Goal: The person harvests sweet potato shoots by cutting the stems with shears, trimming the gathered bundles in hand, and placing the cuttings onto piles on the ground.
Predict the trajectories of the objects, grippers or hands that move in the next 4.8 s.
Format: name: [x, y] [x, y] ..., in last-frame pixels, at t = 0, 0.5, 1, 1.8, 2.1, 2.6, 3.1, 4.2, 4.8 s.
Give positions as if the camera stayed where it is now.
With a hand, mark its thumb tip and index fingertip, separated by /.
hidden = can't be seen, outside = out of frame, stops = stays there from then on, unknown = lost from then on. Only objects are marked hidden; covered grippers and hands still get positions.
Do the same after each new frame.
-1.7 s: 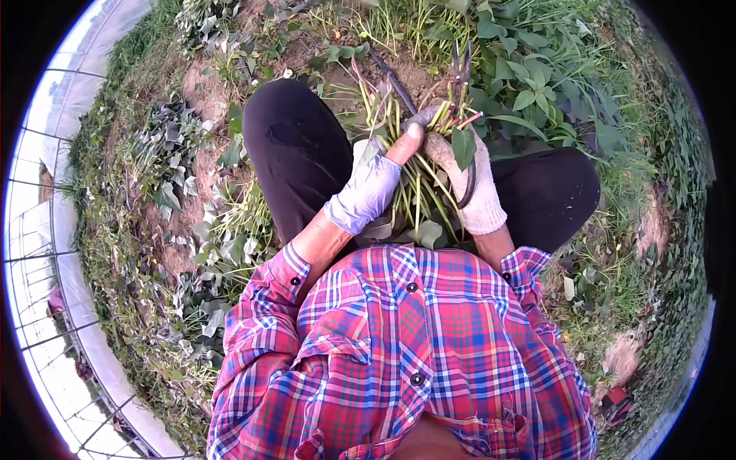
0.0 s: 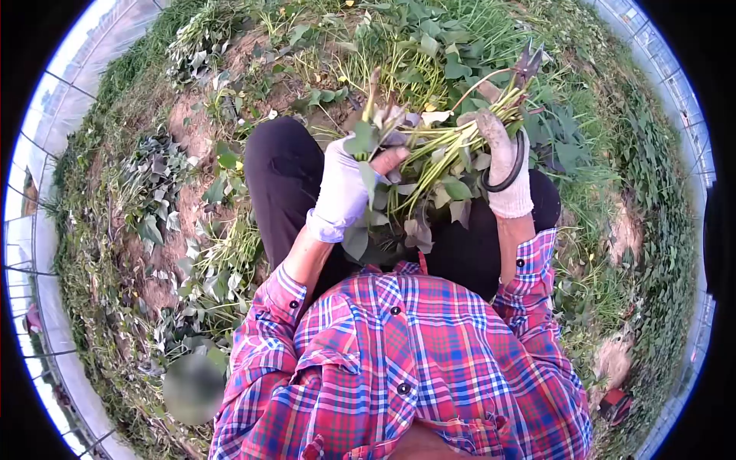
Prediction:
black metal shears: [520, 113] [481, 118] [528, 89] [519, 80] [505, 17] [478, 43] [445, 46] [547, 43] [549, 46]
bundle of sweet potato shoots: [437, 155] [405, 168] [462, 151] [467, 90] [322, 11] [217, 156] [246, 158] hidden hidden
left hand: [401, 152]/[393, 144] [350, 116]/[355, 110] [403, 163]/[393, 151] [420, 148]/[392, 126] [256, 32]/[239, 46] [195, 172]/[195, 158] [209, 208]/[199, 188] [488, 111]/[495, 72] [458, 64]/[468, 87]
right hand: [492, 128]/[479, 109] [479, 133]/[454, 126] [506, 123]/[494, 105] [481, 90]/[484, 28] [504, 13]/outside [456, 54]/[463, 43] [427, 56]/[437, 50] [504, 54]/[523, 32] [509, 53]/[520, 31]

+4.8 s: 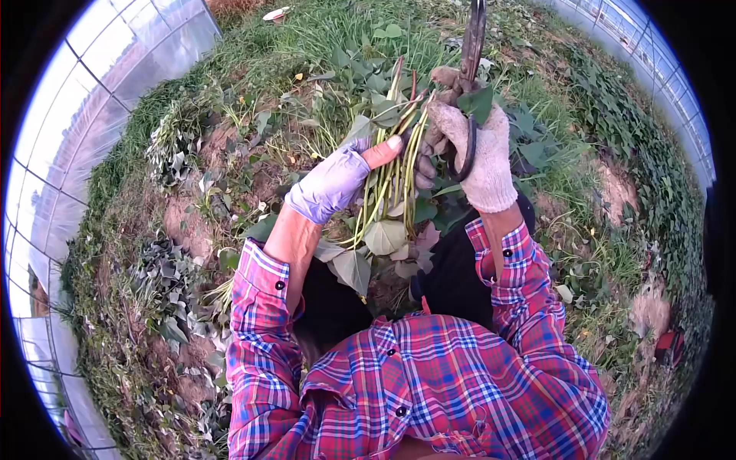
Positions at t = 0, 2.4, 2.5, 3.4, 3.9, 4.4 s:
black metal shears: [469, 83] [465, 126] [508, 128] [511, 190] [534, 196] [558, 204]
bundle of sweet potato shoots: [386, 178] [322, 169] [321, 172] [425, 177] [446, 215] [380, 174]
left hand: [400, 135]/[416, 147] [306, 95]/[317, 102] [314, 103]/[316, 113] [449, 169]/[446, 174] [463, 204]/[455, 202] [391, 146]/[384, 148]
right hand: [437, 108]/[442, 79] [430, 206]/[434, 171] [462, 188]/[466, 161] [500, 189]/[501, 195] [513, 220]/[509, 222] [554, 202]/[550, 203]

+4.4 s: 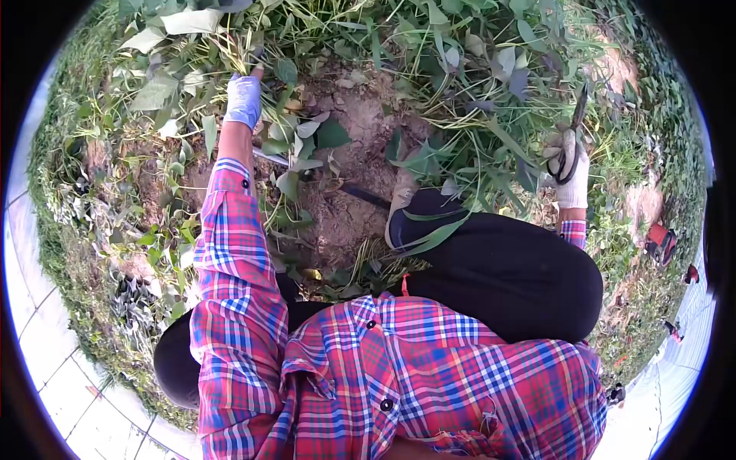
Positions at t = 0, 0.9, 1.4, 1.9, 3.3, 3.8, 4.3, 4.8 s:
black metal shears: [574, 132] [452, 108] [448, 110] [443, 102] [433, 117] [435, 145] [462, 121] [460, 117]
bundle of sweet potato shoots: [267, 113] [378, 156] [378, 148] [371, 149] [321, 157] [285, 177] [333, 110] [325, 106]
left hand: [265, 64]/[258, 68] [376, 84]/[391, 83] [393, 100]/[388, 101] [393, 102]/[386, 96] [291, 98]/[301, 113] [257, 146]/[257, 141] [334, 54]/[325, 51] [317, 66]/[313, 74]
right hand: [568, 132]/[559, 123] [444, 106]/[458, 132] [453, 101]/[436, 112] [436, 83]/[418, 95] [449, 113]/[436, 133] [436, 151]/[435, 156] [463, 115]/[449, 128] [458, 115]/[442, 132]

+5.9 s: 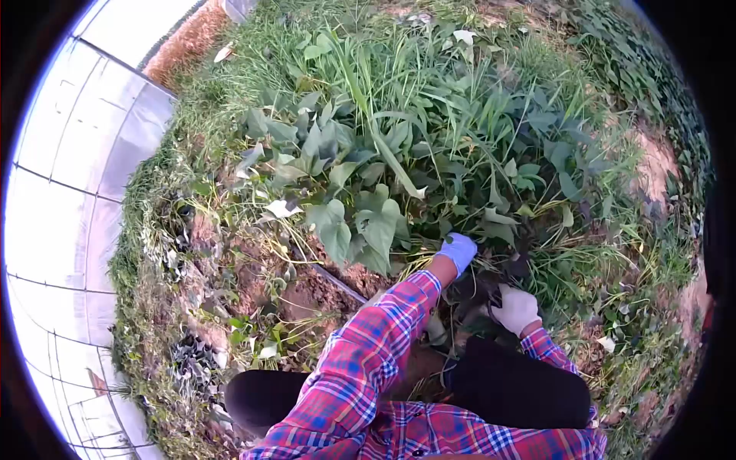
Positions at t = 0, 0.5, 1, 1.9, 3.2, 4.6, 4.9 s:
black metal shears: [489, 297] [483, 294] [508, 320] hidden [439, 242] [435, 243] [432, 252]
bundle of sweet potato shoots: [449, 282] [450, 279] [394, 287] [157, 396] [442, 294] [434, 305] [436, 316]
left hand: [464, 251]/[464, 250] [464, 257]/[465, 256] [393, 260]/[387, 240] [76, 374]/[77, 367] [421, 261]/[428, 259] [423, 276]/[422, 271] [439, 289]/[439, 268]
right hand: [488, 307]/[503, 292] [487, 307]/[498, 297] [505, 330]/[515, 317] [537, 347]/[545, 325] [438, 242]/[453, 237] [425, 251]/[441, 253] [430, 275]/[435, 264]

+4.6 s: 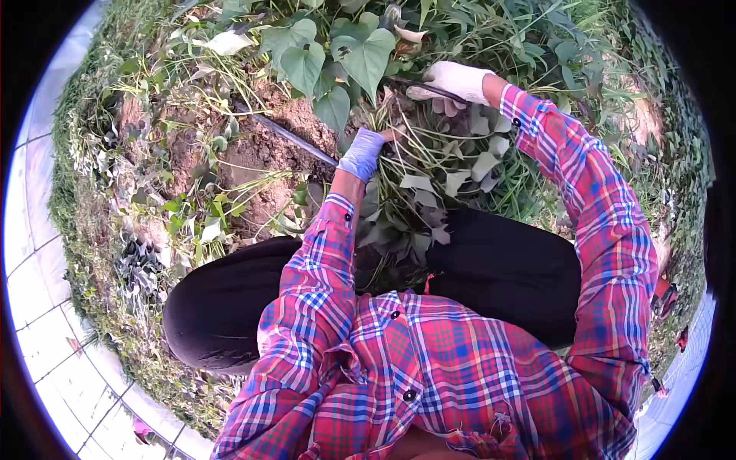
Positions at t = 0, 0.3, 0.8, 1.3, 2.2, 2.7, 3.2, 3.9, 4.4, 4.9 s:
black metal shears: [423, 87] [460, 73] [591, 249] [515, 238] [534, 203] [511, 199] [503, 215] [560, 227] [602, 177] [407, 189]
bundle of sweet potato shoots: [412, 161] [448, 182] [434, 367] [443, 368] [411, 358] [398, 362] [412, 347] [433, 392] [213, 318] [214, 187]
left hand: [402, 125]/[399, 121] [450, 129]/[447, 105] [411, 227]/[418, 164] [404, 245]/[439, 210] [406, 232]/[427, 187] [400, 235]/[417, 197] [400, 227]/[408, 157] [450, 343]/[487, 239] [240, 256]/[244, 222] [236, 171]/[239, 165]
right hand: [412, 93]/[429, 101] [457, 100]/[454, 93] [537, 316]/[523, 228] [493, 289]/[475, 196] [483, 272]/[492, 156] [464, 272]/[485, 147] [449, 276]/[468, 165] [487, 305]/[539, 146] [578, 194]/[540, 106] [401, 205]/[423, 198]

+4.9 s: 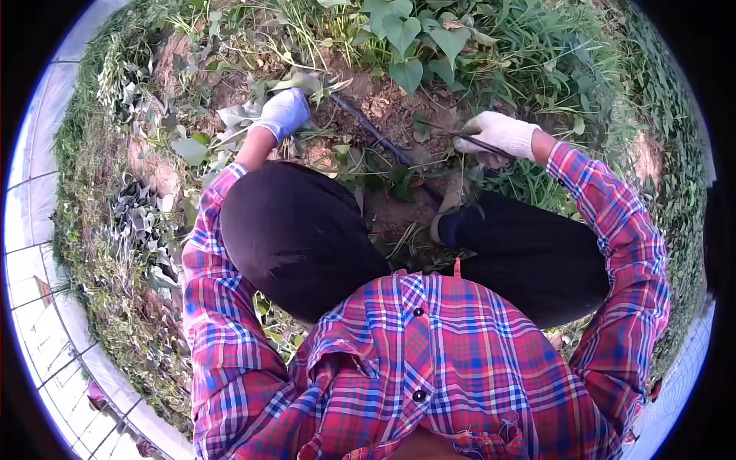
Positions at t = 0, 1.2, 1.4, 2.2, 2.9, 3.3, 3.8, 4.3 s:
black metal shears: [462, 136] [417, 77] [408, 81] [399, 84] [404, 73] [399, 51] [420, 78] [396, 41]
left hand: [290, 107]/[293, 103] [366, 49]/[372, 49] [367, 51]/[370, 52] [342, 35]/[337, 27] [301, 141]/[297, 123] [372, 63]/[375, 56] [344, 56]/[339, 55] [348, 58]/[352, 57]
right hand: [459, 144]/[471, 149] [416, 72]/[411, 88] [404, 69]/[401, 95] [393, 78]/[395, 95] [394, 61]/[391, 80] [392, 55]/[391, 57] [432, 81]/[427, 80] [386, 36]/[402, 54]

